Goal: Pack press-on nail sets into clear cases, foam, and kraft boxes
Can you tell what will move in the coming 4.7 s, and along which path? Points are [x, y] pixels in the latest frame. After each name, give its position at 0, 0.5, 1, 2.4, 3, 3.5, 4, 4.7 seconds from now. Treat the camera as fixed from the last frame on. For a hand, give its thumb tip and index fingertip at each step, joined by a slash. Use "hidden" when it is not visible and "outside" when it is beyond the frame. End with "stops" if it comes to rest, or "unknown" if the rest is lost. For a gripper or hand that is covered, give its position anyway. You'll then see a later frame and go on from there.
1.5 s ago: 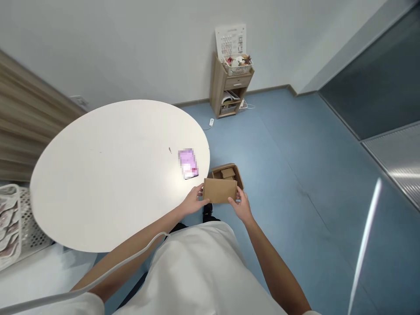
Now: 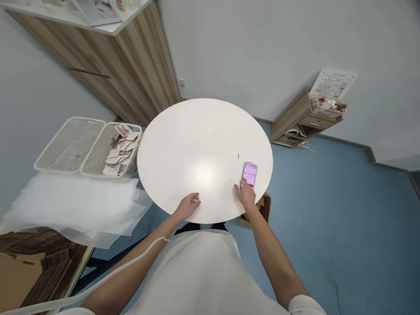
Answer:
press-on nail set: hidden hidden hidden [120, 160] [120, 161] [100, 166] [88, 203] [163, 203]
left hand: [200, 202]/[200, 196] [160, 206]/[160, 198] [120, 227]/[121, 218] [119, 166]/[117, 156] [118, 166]/[116, 161] [99, 172]/[99, 167] [88, 212]/[93, 203] [151, 209]/[156, 198]
right hand: [236, 186]/[242, 179] [177, 194]/[176, 181] [142, 204]/[138, 196] [115, 162]/[128, 155] [115, 160]/[126, 157] [93, 169]/[106, 161] [84, 213]/[100, 195] [172, 202]/[176, 193]

